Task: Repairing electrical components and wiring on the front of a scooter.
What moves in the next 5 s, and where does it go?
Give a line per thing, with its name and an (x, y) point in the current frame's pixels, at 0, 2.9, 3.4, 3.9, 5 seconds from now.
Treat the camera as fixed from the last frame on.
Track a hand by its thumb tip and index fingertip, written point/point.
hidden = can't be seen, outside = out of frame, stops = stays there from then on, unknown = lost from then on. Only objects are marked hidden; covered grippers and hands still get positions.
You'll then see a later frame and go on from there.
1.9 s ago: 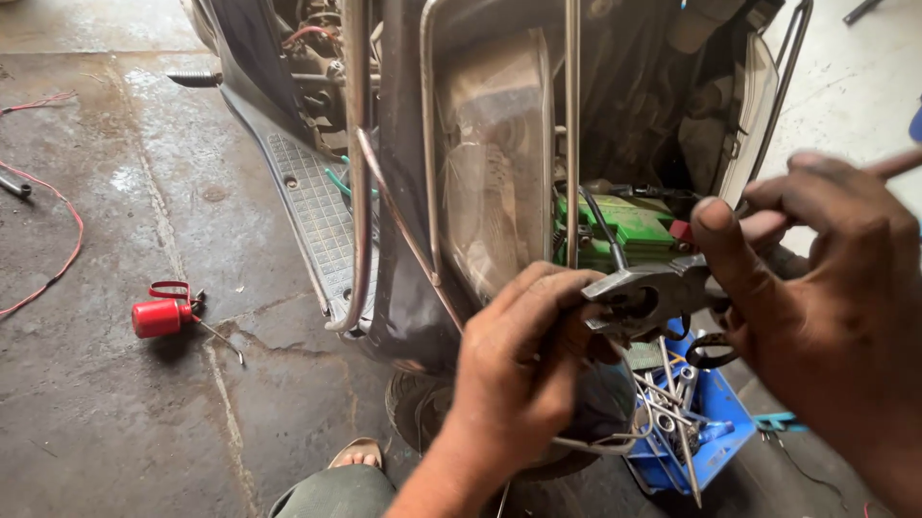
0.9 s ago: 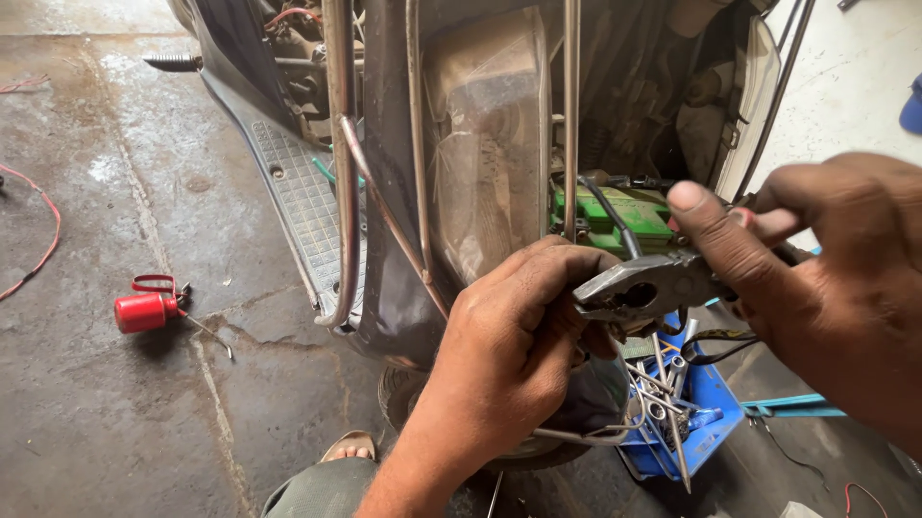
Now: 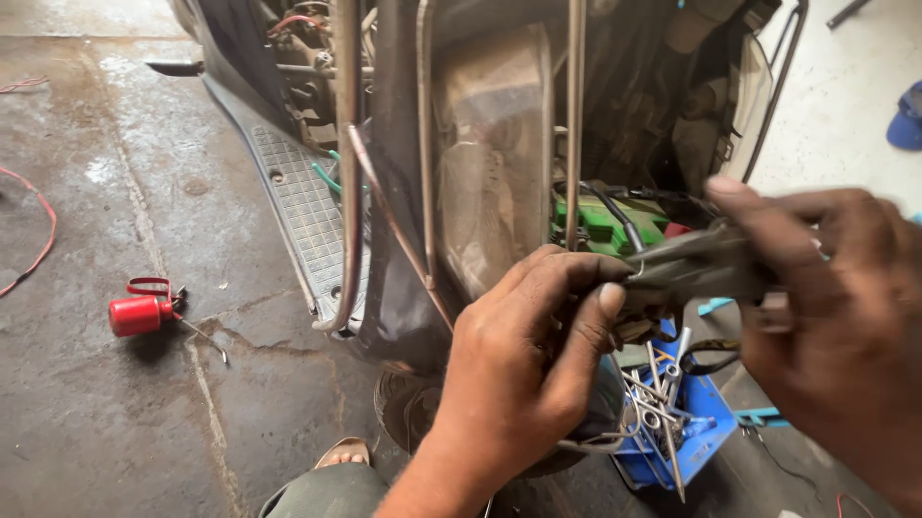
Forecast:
combination pliers with red handles: (728, 265) hidden (686, 264) (683, 265) (686, 273)
small metal wire clip: (637, 269) (604, 249) hidden hidden hidden
left hand: (610, 295)/(608, 269) (578, 253)/(592, 247) (593, 253)/(609, 245) (596, 257)/(608, 252) (591, 261)/(607, 257)

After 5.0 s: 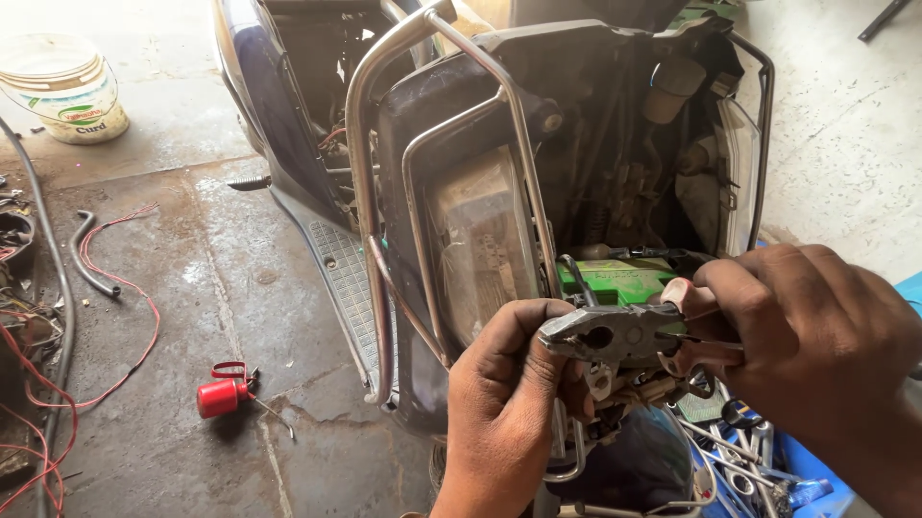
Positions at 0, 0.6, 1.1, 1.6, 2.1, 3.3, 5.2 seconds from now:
combination pliers with red handles: (666, 329) (656, 340) (711, 408) hidden hidden (671, 405) hidden
left hand: (558, 329)/(579, 322) (566, 326)/(581, 317) (651, 363)/(633, 357) (673, 431)/(693, 363) (655, 327)/(703, 326) (651, 366)/(665, 347) (606, 318)/(638, 302)
right hand: (662, 315)/(719, 265) (668, 348)/(689, 303) (647, 488)/(622, 429) (639, 493)/(612, 461) unknown

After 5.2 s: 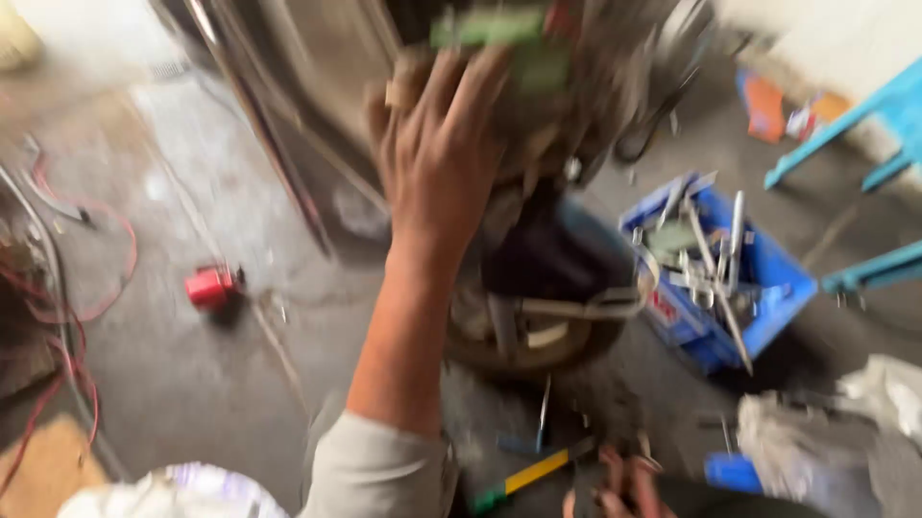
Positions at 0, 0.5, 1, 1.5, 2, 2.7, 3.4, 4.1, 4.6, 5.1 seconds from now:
combination pliers with red handles: hidden (608, 378) (585, 348) (605, 359) (509, 400) (516, 404) (518, 407) (526, 412) (522, 390) (585, 297)
left hand: (483, 69)/(507, 28) (552, 78)/(555, 13) (550, 44)/outside (573, 41)/outside (585, 127)/(618, 98) (576, 1)/outside (547, 1)/outside outside outside (561, 114)/(576, 87)

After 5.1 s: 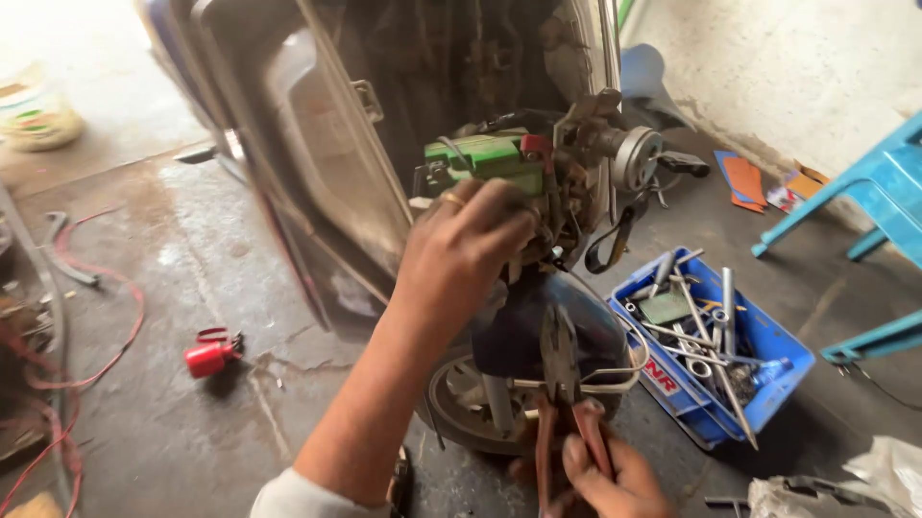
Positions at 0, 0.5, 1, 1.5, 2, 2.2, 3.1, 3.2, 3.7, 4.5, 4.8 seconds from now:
combination pliers with red handles: (565, 399) (545, 331) (548, 329) (572, 321) (625, 297) (593, 297) (631, 208) (629, 207) (625, 205) (627, 200) (613, 209)
left hand: (517, 239)/(525, 219) (509, 241)/(516, 221) (504, 239)/(508, 224) (503, 235)/(502, 228) (506, 234)/(507, 204) (505, 224)/(498, 194) (460, 181)/(453, 162) (458, 180)/(451, 161) (461, 176)/(450, 154) (463, 183)/(448, 153) (462, 185)/(446, 155)
right hand: (570, 437)/(546, 413) (541, 361)/(530, 338) (544, 360)/(536, 341) (578, 353)/(560, 351) (623, 344)/(639, 313) (576, 343)/(578, 321) (668, 236)/(650, 184) (670, 238)/(645, 184) (667, 240)/(639, 186) (676, 239)/(652, 181) (654, 220)/(640, 170)

